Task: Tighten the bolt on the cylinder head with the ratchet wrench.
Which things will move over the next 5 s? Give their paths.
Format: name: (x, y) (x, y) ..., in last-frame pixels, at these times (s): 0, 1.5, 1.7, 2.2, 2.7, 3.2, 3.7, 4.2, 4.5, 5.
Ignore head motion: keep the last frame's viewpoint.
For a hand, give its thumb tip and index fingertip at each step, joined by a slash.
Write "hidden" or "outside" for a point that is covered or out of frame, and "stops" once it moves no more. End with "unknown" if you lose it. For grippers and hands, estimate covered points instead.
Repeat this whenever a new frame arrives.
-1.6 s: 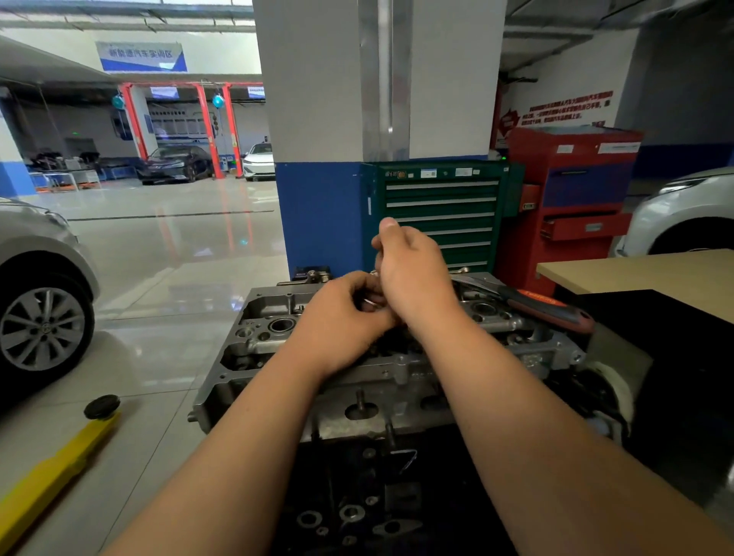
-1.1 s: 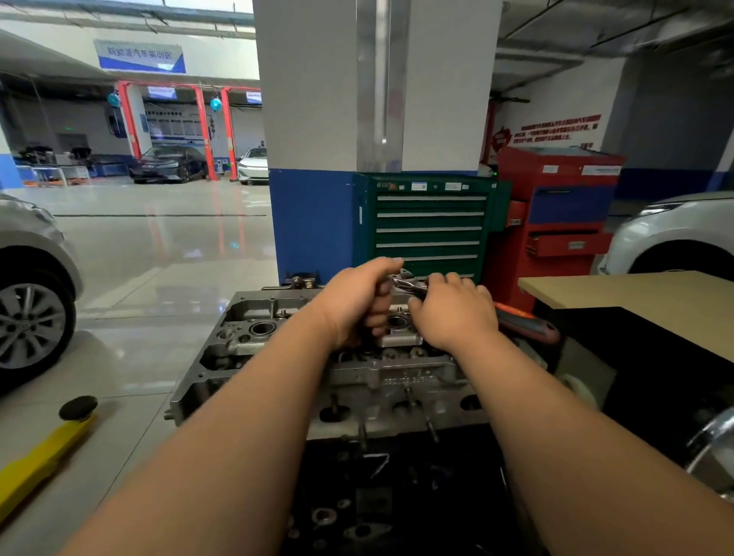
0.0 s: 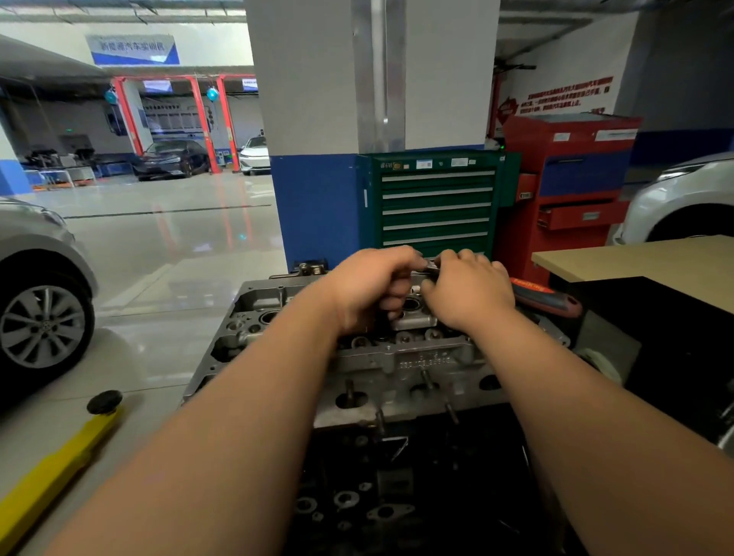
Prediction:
right hand: (422, 277)/(442, 261) (423, 277)/(442, 261) (423, 276)/(442, 261) (423, 274)/(440, 260) (420, 276)/(437, 264) (421, 276)/(435, 272) stops

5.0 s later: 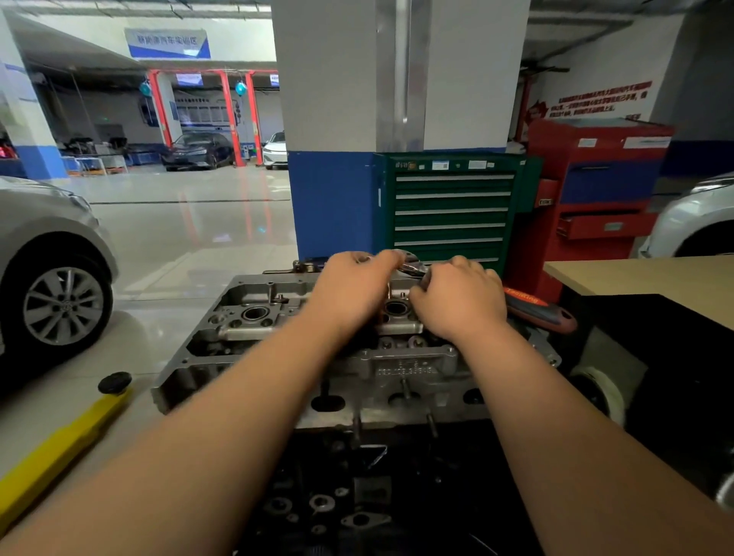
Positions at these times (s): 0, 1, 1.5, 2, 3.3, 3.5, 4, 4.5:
long socket bit with chrome end: (364, 260) (352, 281) (369, 279) (379, 267) (364, 271) (366, 268) (370, 279) (363, 273)
left hand: (402, 254)/(384, 282) (389, 295)/(361, 300) (379, 284)/(375, 279) (419, 254)/(389, 258) (380, 273)/(368, 273) (378, 270)/(377, 263) (367, 267)/(364, 240) (364, 312)/(358, 307)
right hand: (411, 281)/(428, 279) (339, 273)/(357, 271) (419, 291)/(450, 279) (438, 274)/(451, 267) (350, 317)/(331, 286) (356, 317)/(354, 313) (377, 288)/(371, 276) (338, 280)/(364, 280)

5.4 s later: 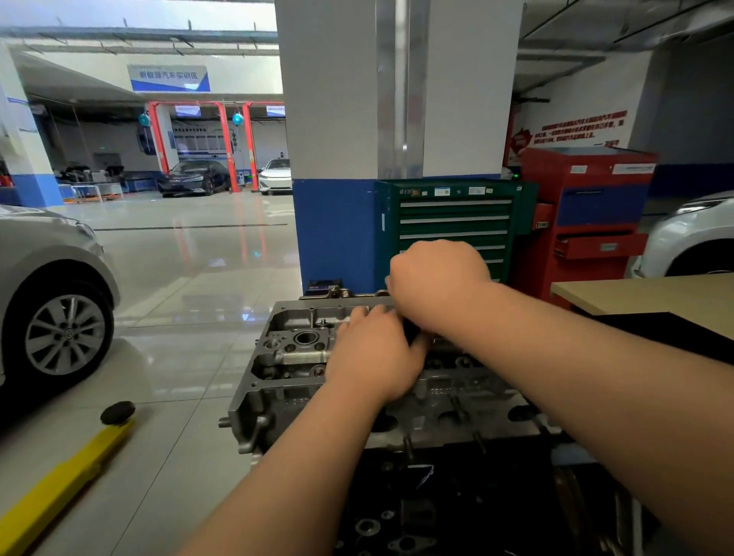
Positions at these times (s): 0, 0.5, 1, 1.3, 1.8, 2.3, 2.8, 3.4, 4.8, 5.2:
ratchet wrench with red and black handle: (530, 312) (530, 312) (530, 312) (530, 312) (530, 312) (530, 312) (530, 312) (530, 312) (471, 272) (479, 283)
long socket bit with chrome end: hidden hidden hidden hidden hidden (422, 293) (422, 294) (421, 296) (408, 303) (410, 304)
left hand: (422, 329)/(406, 332) (420, 330)/(409, 332) (422, 329)/(409, 335) (427, 328)/(408, 328) (445, 262)/(433, 294) (451, 279)/(442, 292) (442, 288)/(436, 303) (452, 288)/(441, 299) (434, 291)/(416, 314) (429, 296)/(420, 314)
right hand: (396, 271)/(410, 285) (405, 285)/(403, 290) (392, 284)/(400, 293) (406, 281)/(407, 291) (447, 285)/(458, 303) (450, 297)/(454, 309) (449, 297)/(455, 309) (449, 297)/(453, 310) (457, 266)/(462, 266) (457, 285)/(438, 272)

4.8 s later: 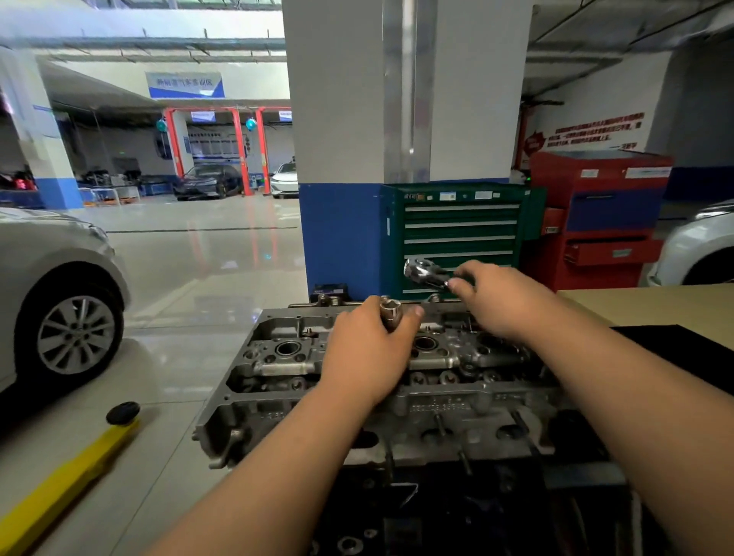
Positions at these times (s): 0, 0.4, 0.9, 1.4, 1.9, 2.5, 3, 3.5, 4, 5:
ratchet wrench with red and black handle: (456, 283) (454, 299) (466, 291) (443, 275) (534, 305) (532, 306) (518, 292) (529, 309) (460, 273) (483, 284)
long socket bit with chrome end: (391, 315) (393, 316) (397, 324) (399, 325) (397, 332) (396, 315) (391, 312) (400, 312) (396, 313) (392, 310)
left hand: (418, 303)/(399, 326) (413, 308)/(403, 327) (387, 243)/(431, 282) (399, 267)/(417, 285) (388, 264)/(421, 296) (407, 316)/(405, 333) (403, 311)/(394, 310) (403, 310)/(403, 315) (430, 315)/(422, 312) (412, 310)/(411, 321)
right hand: (446, 276)/(453, 276) (439, 298)/(422, 283) (430, 302)/(441, 283) (443, 270)/(453, 281) (458, 304)/(473, 303) (456, 310)/(464, 298) (429, 299)/(431, 284) (434, 304)/(434, 296) (423, 286)/(421, 287) (432, 295)/(426, 287)

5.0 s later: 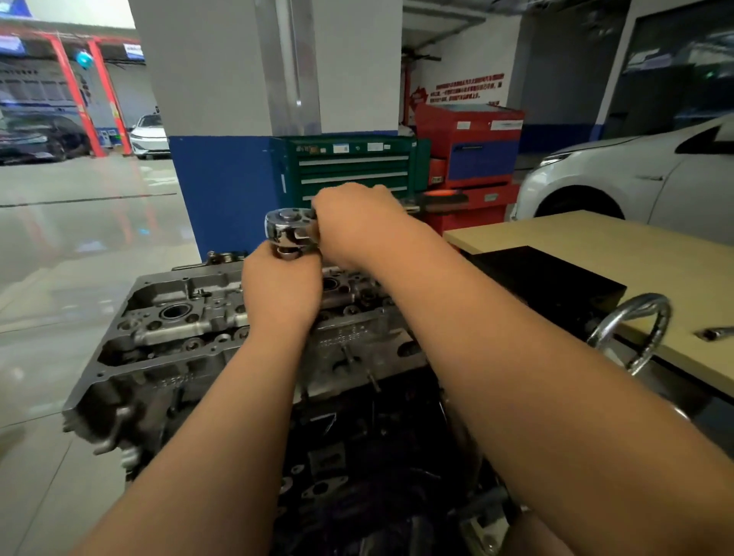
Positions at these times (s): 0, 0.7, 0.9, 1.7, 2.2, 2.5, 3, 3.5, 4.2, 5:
ratchet wrench with red and black handle: (373, 214) (381, 224) (396, 226) (387, 229) (368, 247) (335, 226) (321, 224) (315, 229) (323, 229) (372, 203)
long socket bit with chrome end: (289, 253) (302, 252) (289, 253) (288, 250) (293, 254) (296, 255) (287, 248) (295, 269) stops
left hand: (309, 251)/(309, 261) (319, 250)/(319, 267) (301, 254)/(309, 265) (301, 257)/(309, 268) (296, 256)/(302, 268) (316, 246)/(312, 269) (322, 233)/(318, 244) (289, 206)/(316, 234) (300, 212)/(312, 226) (289, 211)/(310, 222)
right hand: (327, 234)/(321, 227) (339, 229)/(334, 222) (335, 242)/(333, 220) (331, 244)/(329, 232) (331, 248)/(327, 224) (337, 238)/(350, 245) (344, 229)/(353, 238) (332, 220)/(338, 229) (339, 233)/(352, 240) (302, 236)/(289, 216)

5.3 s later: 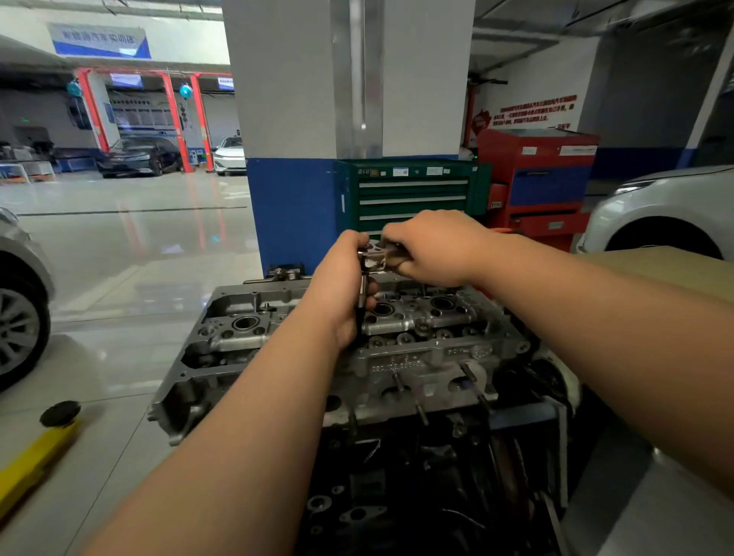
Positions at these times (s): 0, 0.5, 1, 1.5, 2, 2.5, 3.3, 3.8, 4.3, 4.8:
ratchet wrench with red and black handle: (419, 248) (441, 245) (448, 242) (458, 256) (429, 261) (430, 250) (432, 242) (427, 240) (433, 251) (509, 204)
long socket bit with chrome end: (362, 298) (356, 300) (356, 301) (356, 302) (364, 286) (356, 289) hidden hidden hidden (414, 290)
left hand: (364, 238)/(377, 252) (322, 233)/(381, 256) (334, 228)/(380, 256) (340, 226)/(389, 258) (337, 235)/(369, 274) (378, 295)/(370, 276) (358, 279)/(365, 298) (358, 276)/(366, 294) (377, 269)/(376, 291) (444, 234)/(444, 240)
right hand: (387, 259)/(386, 247) (371, 274)/(349, 242) (372, 275)/(350, 247) (377, 286)/(360, 256) (442, 269)/(441, 269) (434, 255)/(412, 254) (406, 261)/(399, 255) (392, 259)/(394, 260) (400, 255)/(404, 256) (463, 211)/(466, 207)

